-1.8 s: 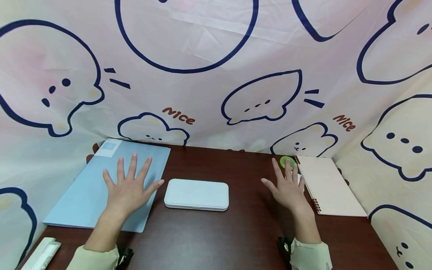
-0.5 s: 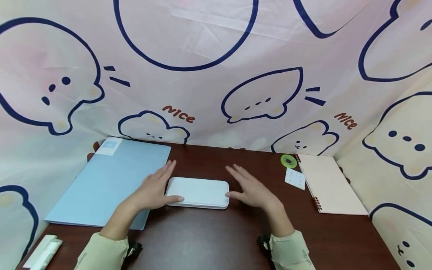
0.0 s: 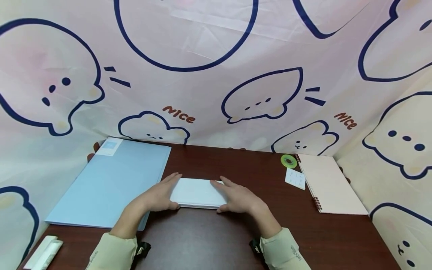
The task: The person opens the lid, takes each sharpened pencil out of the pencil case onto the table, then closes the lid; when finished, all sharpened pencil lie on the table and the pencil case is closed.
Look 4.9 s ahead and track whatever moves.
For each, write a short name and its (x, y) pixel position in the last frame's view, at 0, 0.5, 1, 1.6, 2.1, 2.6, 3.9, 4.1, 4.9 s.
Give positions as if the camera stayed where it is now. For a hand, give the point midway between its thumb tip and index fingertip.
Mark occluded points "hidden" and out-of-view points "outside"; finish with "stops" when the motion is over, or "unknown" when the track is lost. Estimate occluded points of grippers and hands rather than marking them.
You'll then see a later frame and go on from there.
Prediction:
white pencil case: (198, 193) (198, 193) (198, 193) (198, 193) (198, 192) (198, 192) (200, 181) stops
right hand: (209, 195) (209, 194) (209, 193) (210, 194) (211, 194) (212, 192) (221, 155) (220, 163) (215, 170)

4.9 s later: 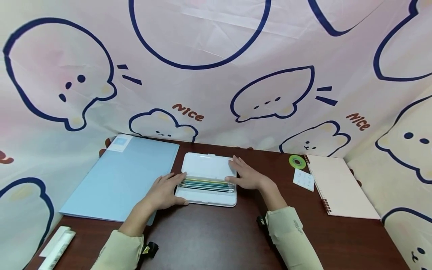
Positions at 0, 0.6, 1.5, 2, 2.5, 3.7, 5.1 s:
teal pencil with white eraser: hidden hidden hidden (216, 184) (221, 185) (275, 183) (270, 185)
right hand: (223, 169) (225, 183) (221, 192) (222, 192) (226, 187) (280, 185) (276, 186)

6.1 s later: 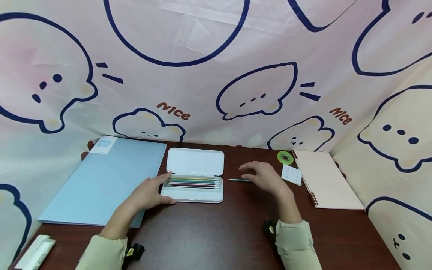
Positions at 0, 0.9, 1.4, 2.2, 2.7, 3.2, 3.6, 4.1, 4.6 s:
teal pencil with white eraser: hidden hidden (194, 182) (194, 182) (213, 178) (258, 177) (253, 180) stops
right hand: (237, 174) (205, 185) (206, 190) (205, 190) (223, 181) (267, 180) (263, 183) stops

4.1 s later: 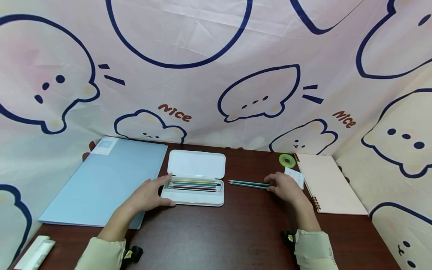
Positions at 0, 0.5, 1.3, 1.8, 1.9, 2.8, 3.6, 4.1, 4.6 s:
dark blue pencil: hidden hidden (194, 188) (194, 188) (194, 188) (196, 188) (233, 180) (256, 185) (254, 186)
right hand: (262, 185) (262, 185) (210, 186) (204, 192) (204, 192) (208, 193) (246, 182) (270, 187) (267, 187)

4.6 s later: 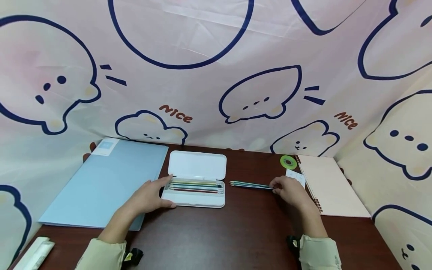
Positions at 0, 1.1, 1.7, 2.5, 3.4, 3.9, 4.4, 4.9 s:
right hand: (268, 189) (265, 186) (263, 187) (222, 179) (200, 190) (202, 191) stops

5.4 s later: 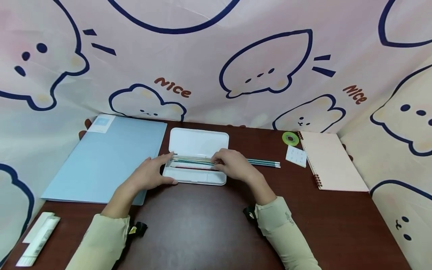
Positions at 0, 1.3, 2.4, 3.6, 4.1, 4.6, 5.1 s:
light blue-gray pencil: (197, 160) (260, 167) (259, 168) (264, 174) stops
red pencil: (194, 169) (194, 169) (194, 169) (194, 169) (196, 170) (197, 170) (211, 160)
right hand: (209, 165) (266, 167) (265, 167) (204, 169) (204, 172) (203, 171) (218, 164)

